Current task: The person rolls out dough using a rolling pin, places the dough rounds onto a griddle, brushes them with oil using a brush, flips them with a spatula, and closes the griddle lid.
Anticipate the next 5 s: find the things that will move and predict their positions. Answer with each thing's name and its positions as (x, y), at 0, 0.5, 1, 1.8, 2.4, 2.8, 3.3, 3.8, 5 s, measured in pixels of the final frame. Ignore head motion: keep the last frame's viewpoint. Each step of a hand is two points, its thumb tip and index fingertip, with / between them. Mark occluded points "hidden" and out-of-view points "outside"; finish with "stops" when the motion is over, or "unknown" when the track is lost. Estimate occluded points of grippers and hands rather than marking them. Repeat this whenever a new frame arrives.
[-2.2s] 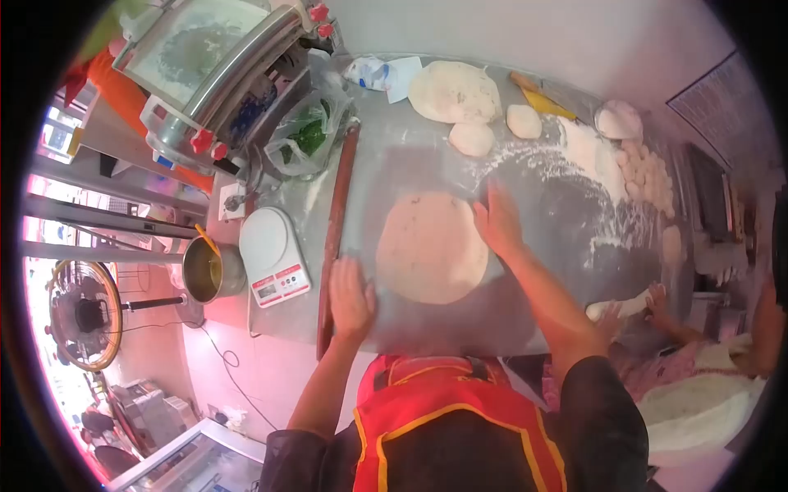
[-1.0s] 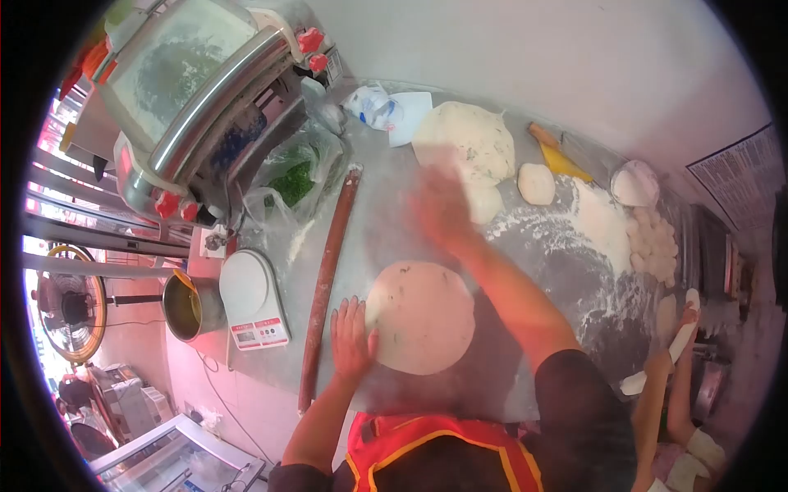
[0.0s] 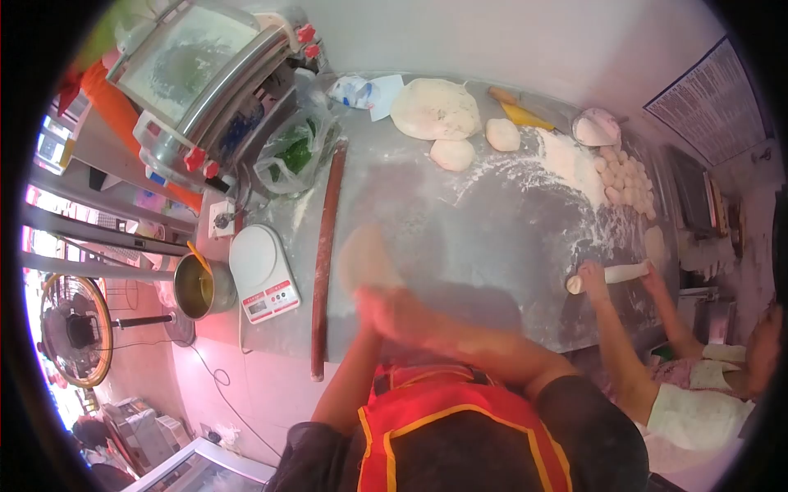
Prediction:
flat dough round: (369, 264) (357, 135) (442, 109) (435, 109) stops
piece of dough: (502, 134) (502, 134) (501, 137) (455, 235) (452, 264) (443, 266) (445, 267) hidden (459, 218)
left hand: (390, 286)/(383, 272) (398, 126)/(392, 119) (443, 140)/(435, 115) (450, 231)/(449, 209) (458, 272)/(457, 246) (430, 259)/(421, 242) (444, 262)/(429, 247) (446, 260)/(441, 235) (469, 231)/(465, 200)
right hand: (366, 310)/(361, 302) (515, 232)/(515, 218) (502, 132)/(509, 134) (461, 234)/(460, 214) (480, 222)/(482, 201) (475, 272)/(483, 254) (448, 278)/(459, 261) (440, 257)/(450, 233) (572, 165)/(578, 157)

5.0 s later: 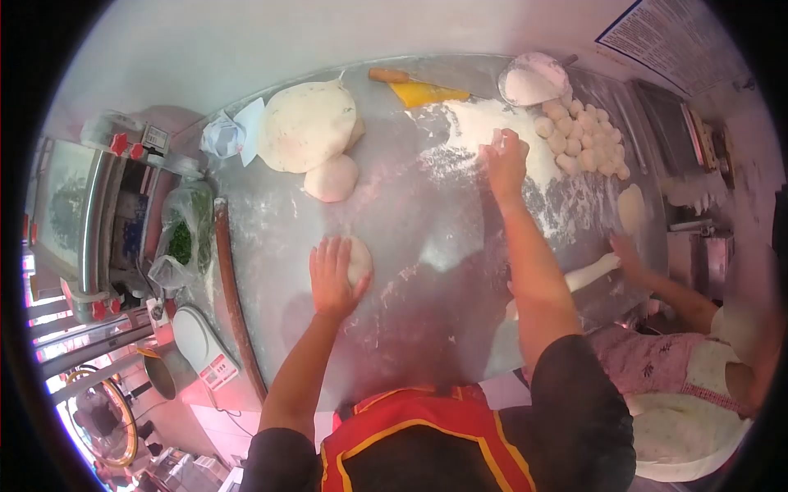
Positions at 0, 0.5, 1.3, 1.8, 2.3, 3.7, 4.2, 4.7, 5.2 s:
long wooden rolling pin: (233, 301) (233, 301) (248, 302) (264, 305) (354, 342) (361, 308) (365, 356) (362, 325) (358, 315)
piece of dough: (350, 262) (349, 270) (348, 299) (362, 274) (381, 279) (381, 279) (327, 334) (286, 365) (286, 365)
left hand: (365, 273)/(349, 241) (363, 280)/(353, 253) (265, 396)/(247, 385) (276, 407)/(265, 401) (276, 390)/(271, 382) (295, 330)/(273, 302) (304, 401)/(302, 394) (302, 341)/(279, 320) (297, 332)/(268, 309)
right hand: (495, 146)/(503, 133) (490, 153)/(490, 149) (375, 276)/(372, 259) (327, 321)/(327, 290) (428, 354)/(417, 328) (415, 320)/(422, 290) (293, 334)/(292, 324) (415, 316)/(419, 290) (409, 318)/(414, 289)

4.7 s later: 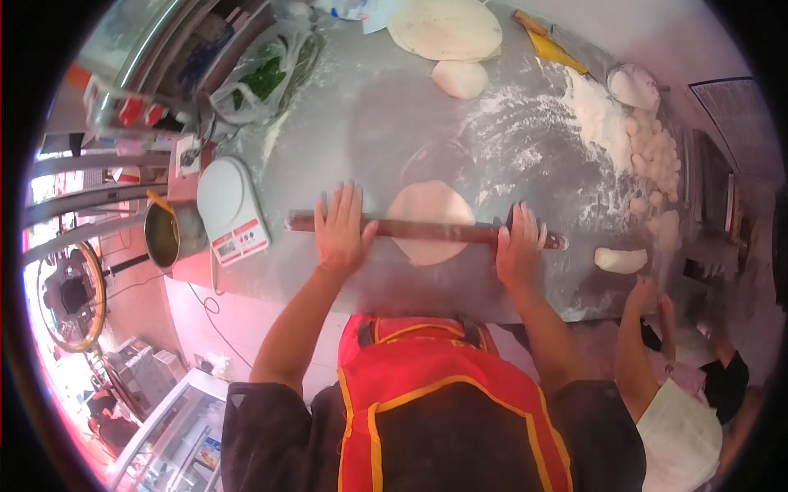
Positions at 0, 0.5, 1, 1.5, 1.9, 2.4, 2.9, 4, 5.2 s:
long wooden rolling pin: (427, 230) (432, 219) (436, 173) (416, 257) (413, 274) (433, 173) (434, 224) (409, 273) (417, 258)
piece of dough: (431, 221) (431, 221) (431, 221) (416, 226) (410, 212) (439, 199) (439, 199) (399, 208) (422, 201)
left hand: (372, 223)/(359, 190) (375, 210)/(353, 173) (379, 126)/(361, 93) (350, 273)/(352, 258) (357, 287)/(356, 278) (389, 125)/(373, 94) (374, 196)/(362, 165) (349, 296)/(347, 282) (354, 261)/(338, 236)
right hand: (502, 231)/(517, 206) (497, 231)/(515, 203) (506, 150)/(526, 126) (413, 184)/(416, 166) (422, 180)/(431, 176) (520, 144)/(535, 121) (513, 229)/(530, 202) (415, 182)/(426, 181) (486, 252)/(496, 226)

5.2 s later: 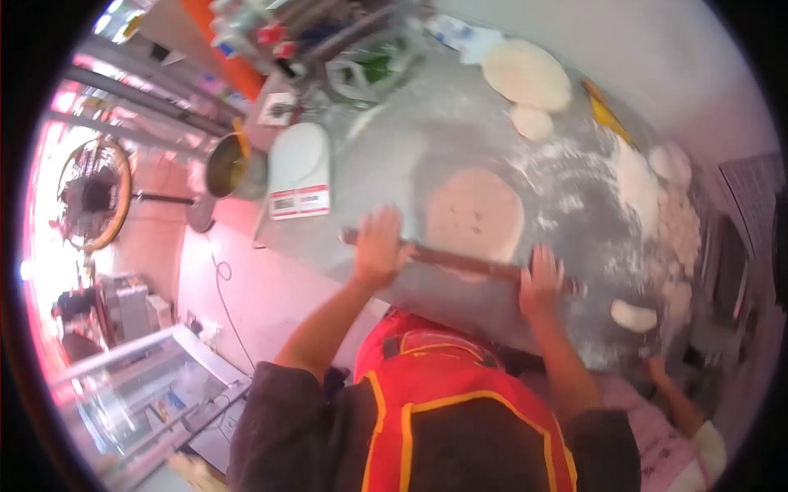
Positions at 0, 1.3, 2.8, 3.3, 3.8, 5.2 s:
long wooden rolling pin: (463, 262) (453, 256) (461, 246) (449, 269) (423, 220) (495, 251)
left hand: (405, 250)/(399, 222) (398, 318)/(385, 309) (479, 224)/(481, 188) (372, 274)/(371, 258) (340, 270)/(338, 246) (542, 219)/(549, 185)
right hand: (523, 272)/(537, 251) (461, 227)/(455, 203) (489, 337)/(503, 316) (503, 287)/(507, 263) (441, 175)/(440, 145) (518, 336)/(537, 323)

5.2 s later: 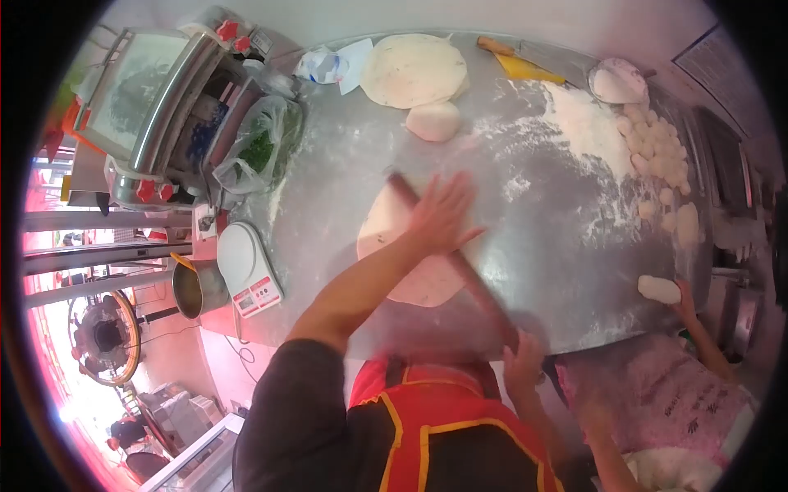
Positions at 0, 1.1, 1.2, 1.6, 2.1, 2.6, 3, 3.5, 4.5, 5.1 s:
long wooden rolling pin: (461, 264) (427, 283) (446, 277) (474, 269) (326, 230) (312, 245) stops
piece of dough: (416, 242) (416, 242) (416, 242) (416, 242) (419, 238) (336, 267) (320, 92) (410, 74) stops
piece of dough: (433, 121) (433, 121) (433, 121) (433, 121) (433, 121) (433, 121) (433, 121) (436, 124) (430, 233) (429, 239)
left hand: (479, 228)/(473, 185) (419, 288)/(432, 262) (459, 290)/(475, 263) (478, 288)/(490, 260) (313, 315)/(301, 321) (372, 271)/(361, 255) (370, 76)/(361, 66) (425, 123)/(419, 121) (427, 223)/(409, 209) (394, 238)/(386, 220)
right hand: (506, 349)/(522, 330) (448, 397)/(460, 371) (457, 391)/(471, 370) (522, 375)/(532, 365) (465, 242)/(486, 228) (345, 310)/(343, 295) (497, 204)/(502, 192) (445, 123)/(455, 113) (438, 232)/(454, 206) (448, 220)/(452, 200)

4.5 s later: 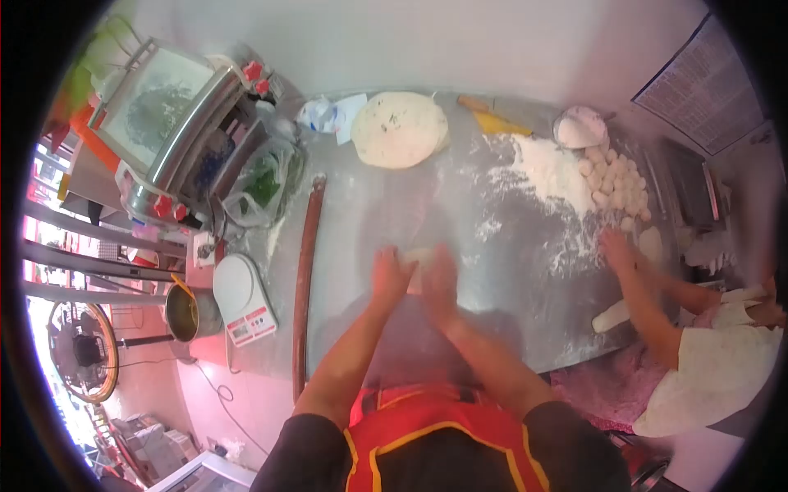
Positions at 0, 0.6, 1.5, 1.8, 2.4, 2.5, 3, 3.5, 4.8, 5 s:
long wooden rolling pin: (303, 285) (303, 285) (305, 269) (308, 269) (412, 315) (416, 312) (419, 262) (421, 278) (414, 279) (414, 260)
piece of dough: (416, 269) (415, 275) (422, 300) (477, 240) (408, 277) stops
left hand: (412, 261)/(396, 249) (385, 273)/(377, 258) (313, 341)/(294, 321) (308, 342)/(295, 329) (351, 332)/(348, 310) (349, 319)/(340, 293) (368, 233)/(351, 204) (354, 276)/(339, 254) (354, 253)/(339, 228) (355, 221)/(338, 193)
right hand: (423, 268)/(437, 245) (431, 258)/(434, 241) (415, 313)/(420, 281) (468, 238)/(489, 220) (485, 326)/(484, 302) (482, 326)/(488, 301) (487, 240)/(498, 217) (475, 288)/(487, 264) (466, 242)/(475, 220) (463, 221)/(472, 198)

